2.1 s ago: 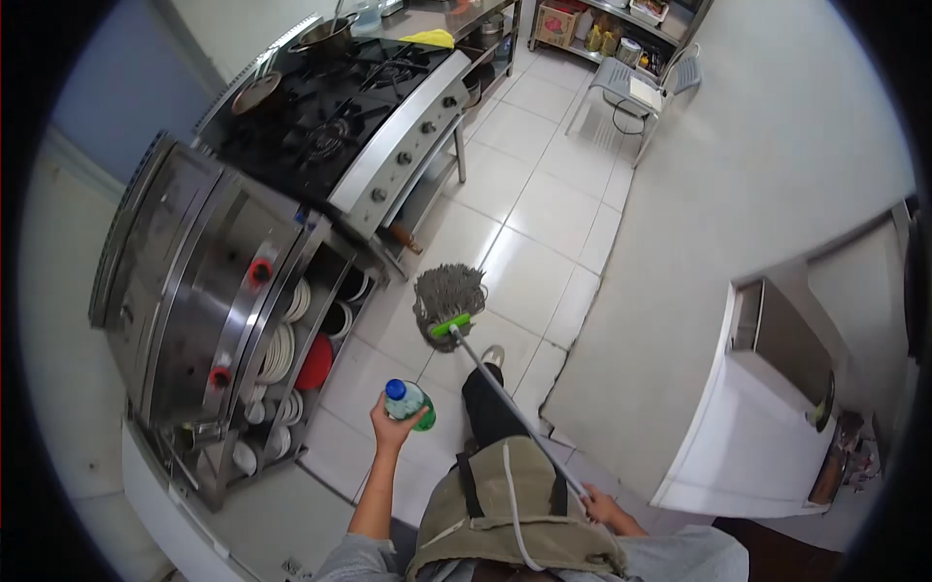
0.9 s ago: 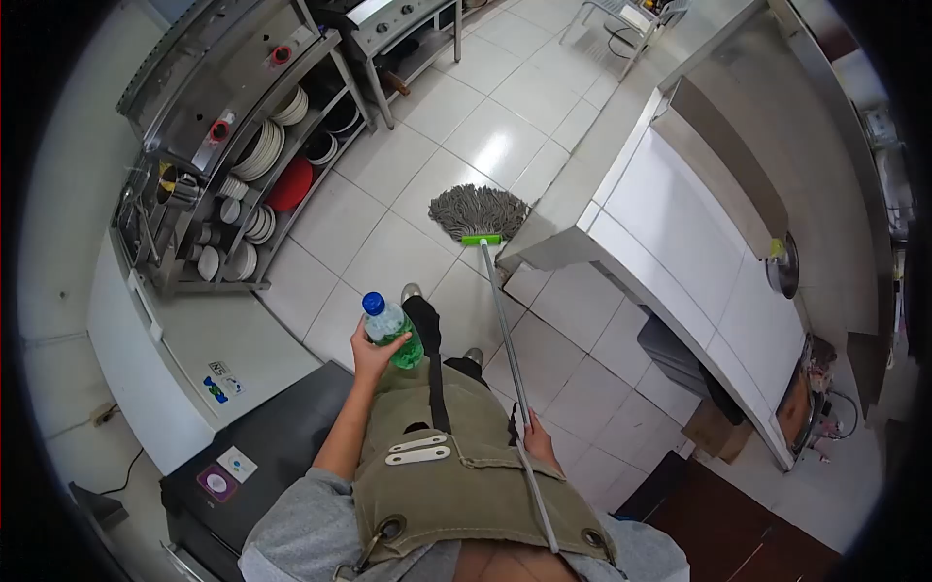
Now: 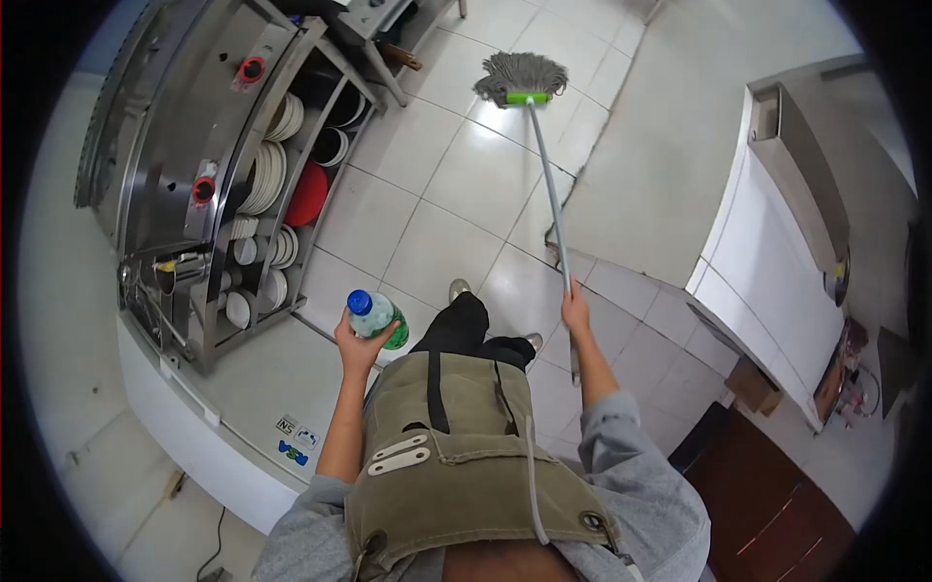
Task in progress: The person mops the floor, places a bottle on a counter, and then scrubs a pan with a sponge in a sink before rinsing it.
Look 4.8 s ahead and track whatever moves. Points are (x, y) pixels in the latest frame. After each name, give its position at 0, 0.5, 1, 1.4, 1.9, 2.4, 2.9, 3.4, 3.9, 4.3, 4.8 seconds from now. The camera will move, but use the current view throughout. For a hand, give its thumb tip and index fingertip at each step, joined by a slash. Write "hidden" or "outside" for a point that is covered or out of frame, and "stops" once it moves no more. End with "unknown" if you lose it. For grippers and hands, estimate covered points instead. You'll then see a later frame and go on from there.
grey string mop with green clamp: (529, 100) (534, 229) (568, 130) (582, 122) (524, 284) (467, 254) (353, 167) (384, 178) (409, 176) (414, 181) (449, 239)
plastic bottle of green liquid with blue cap: (376, 319) (429, 281) (376, 292) (398, 364) (440, 403) (382, 407) (328, 356) (388, 329) (412, 352) (469, 369) (504, 397)
left hand: (395, 322)/(371, 306) (446, 293)/(428, 269) (398, 298)/(373, 278) (420, 367)/(394, 351) (458, 401)/(431, 392) (396, 404)/(372, 401) (340, 350)/(321, 349) (364, 320)/(379, 315) (409, 335)/(411, 335) (480, 365)/(464, 354) (512, 394)/(490, 387)
right hand: (566, 290)/(572, 274) (521, 453)/(531, 437) (564, 311)/(568, 299) (572, 257)/(579, 243) (609, 471)/(613, 453) (628, 405)/(625, 387) (493, 275)/(493, 255) (546, 306)/(545, 284) (586, 273)/(579, 254) (580, 280)/(573, 263) (555, 301)/(549, 284)

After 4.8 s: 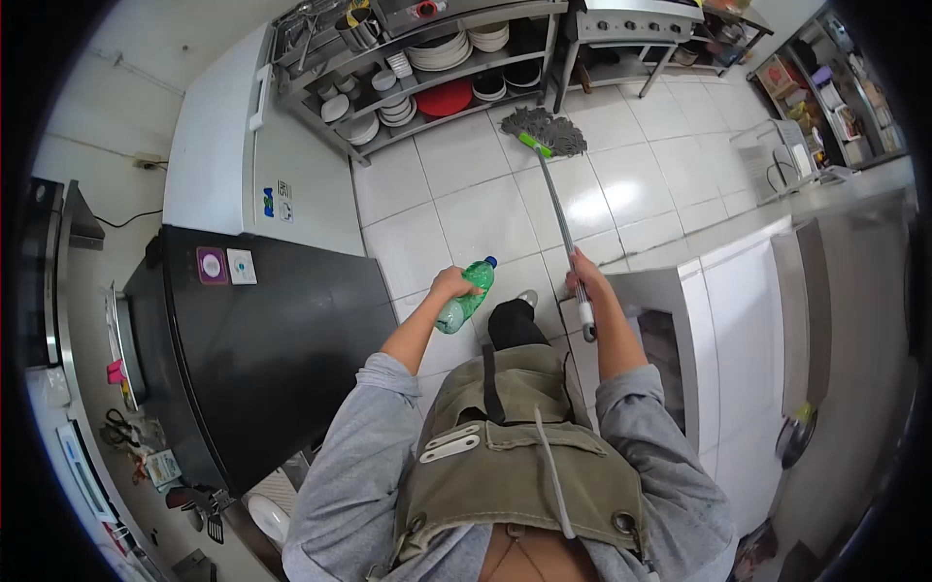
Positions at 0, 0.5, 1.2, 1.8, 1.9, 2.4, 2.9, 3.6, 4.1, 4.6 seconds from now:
grey string mop with green clamp: (537, 148) (485, 234) (432, 203) (421, 141) (443, 159) (462, 157) (469, 140) (472, 121) (515, 192) (515, 130)
plastic bottle of green liquid with blue cap: (466, 295) (445, 362) (403, 345) (403, 337) (409, 339) (426, 348) (422, 337) (427, 334) (431, 337) (443, 332)
left hand: (475, 294)/(462, 281) (452, 366)/(439, 351) (409, 345)/(391, 336) (411, 328)/(394, 327) (418, 332)/(401, 330) (436, 341)/(418, 337) (434, 332)/(416, 326) (442, 329)/(422, 318) (446, 332)/(427, 319) (460, 330)/(436, 312)
right hand: (566, 250)/(569, 243) (548, 373)/(552, 358) (531, 340)/(530, 324) (527, 257)/(527, 245) (555, 298)/(555, 285) (552, 302)/(554, 290) (554, 280)/(555, 268) (519, 224)/(523, 213) (586, 377)/(591, 363) (558, 265)/(562, 251)

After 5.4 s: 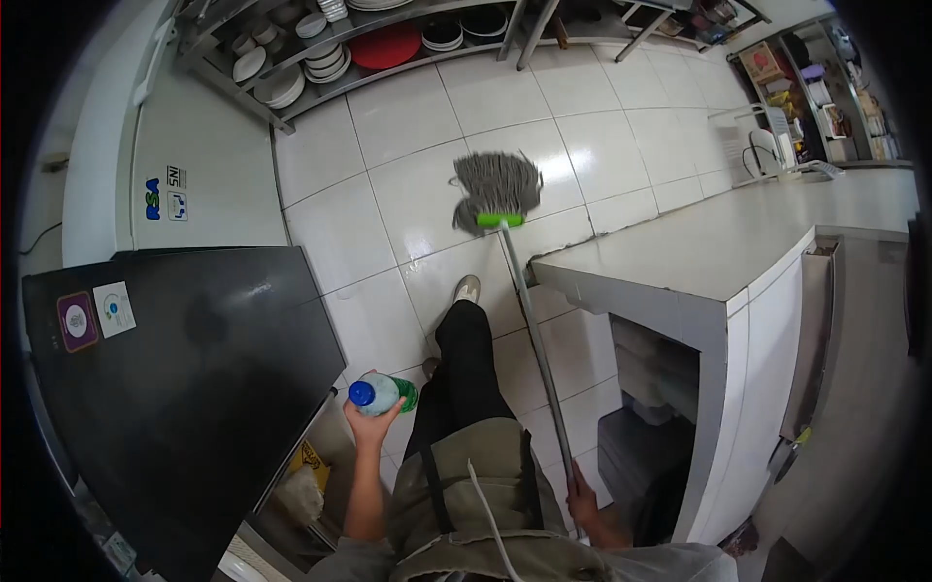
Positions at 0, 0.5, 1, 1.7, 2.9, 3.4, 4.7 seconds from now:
grey string mop with green clamp: (502, 223) (516, 238) (545, 220) (539, 113) (253, 92) (351, 55) (290, 129)
plastic bottle of green liquid with blue cap: (380, 394) (515, 390) (806, 413) (796, 383) stops
left hand: (402, 401)/(371, 376) (534, 406)/(540, 364) (803, 411)/(832, 384) (569, 346)/(590, 338) (361, 161)/(351, 158) (467, 145)/(456, 141) (367, 206)/(352, 212)
right hand: (570, 481)/(576, 462) (570, 491)/(577, 469) (566, 486)/(573, 460) (670, 501)/(657, 468) (429, 100)/(436, 144) (622, 141)/(611, 195) (468, 186)/(467, 224)

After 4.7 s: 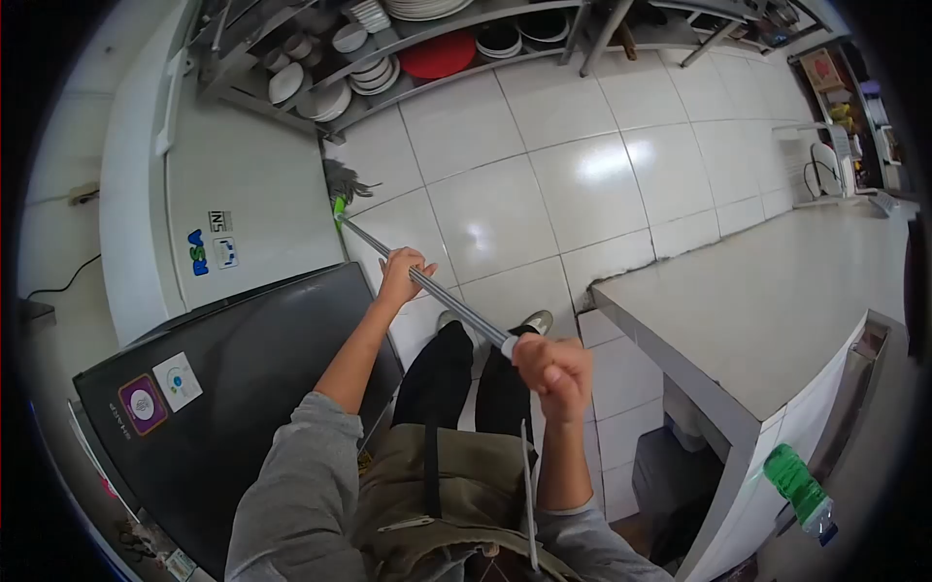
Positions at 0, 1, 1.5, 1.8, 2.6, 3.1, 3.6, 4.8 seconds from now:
grey string mop with green clamp: (341, 214) (673, 216) (382, 323) (332, 275) (636, 292) (459, 391) (475, 402) (478, 472)
left hand: (431, 266)/(416, 273) (705, 327)/(696, 322) (496, 366)/(488, 369) (410, 306)/(397, 310) (671, 371)/(664, 363) (566, 447)/(559, 447) (523, 397)/(514, 402) (510, 465)/(504, 470)
right hand: (550, 373)/(544, 386) (766, 521)/(750, 522) outside/(605, 581) (474, 460)/(486, 461) outside/(681, 581) outside (624, 552)/(627, 547) outside

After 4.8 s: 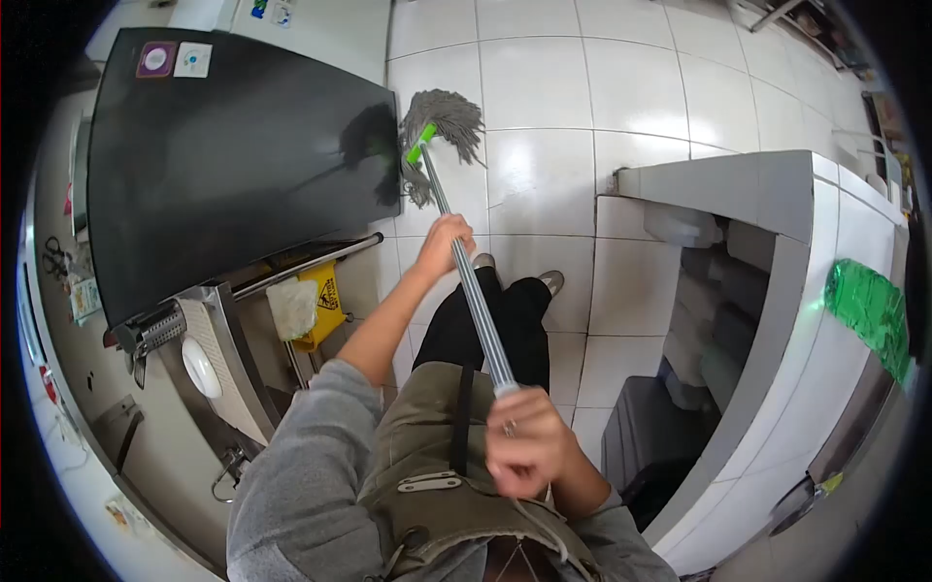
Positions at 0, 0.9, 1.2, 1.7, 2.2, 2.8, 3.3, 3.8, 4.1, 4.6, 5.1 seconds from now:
grey string mop with green clamp: (422, 144) (422, 129) (411, 166) (333, 366) (361, 462) (382, 516) (401, 417) (416, 401) (428, 418) (440, 423) (438, 428)
left hand: (473, 246)/(462, 246) (473, 214)/(462, 214) (486, 249)/(471, 250) (460, 311)/(447, 310) (398, 418)/(396, 419) (429, 424)/(423, 424) (436, 412)/(429, 414) (463, 395)/(457, 387) (481, 422)/(475, 418) (509, 427)/(501, 419) (501, 432)/(494, 426)
right hand: (495, 456)/(507, 455) (505, 404)/(517, 408) (475, 499)/(496, 510) (287, 574)/(300, 580) outside outside outside unknown

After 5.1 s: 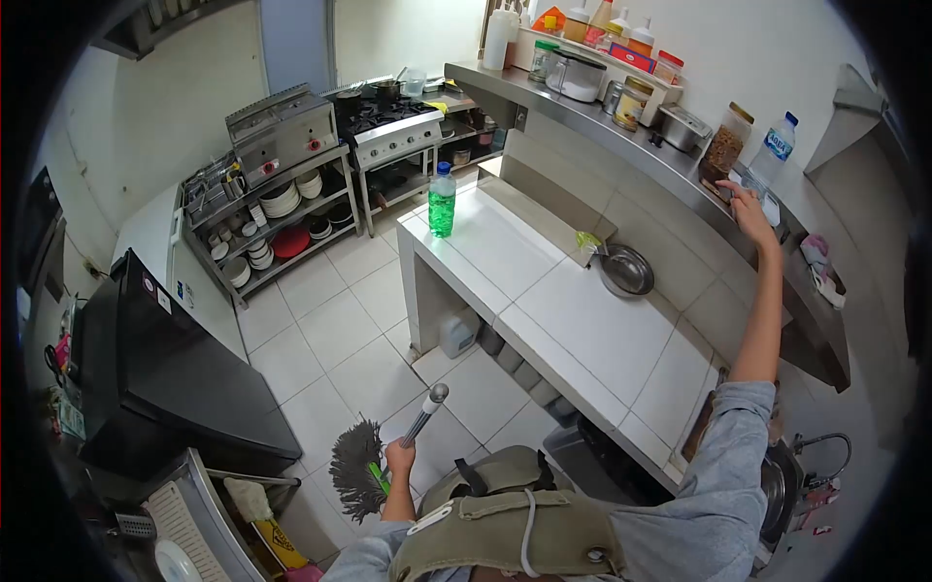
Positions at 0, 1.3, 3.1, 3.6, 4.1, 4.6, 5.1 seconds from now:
grey string mop with green clamp: (377, 473) (359, 538) (318, 505) (257, 461) (268, 430) (318, 449) (292, 388)
left hand: (411, 440)/(408, 445) (403, 490)/(396, 492) (383, 478)/(378, 479) (429, 508)/(407, 511) outside (439, 467)/(429, 454) (385, 415)/(382, 415)
right hand: (735, 205)/(721, 183) (409, 533)/(396, 537) (416, 562)/(419, 557) (390, 500)/(380, 496) (452, 449)/(439, 439) (494, 485)/(488, 470) (423, 410)/(423, 403)

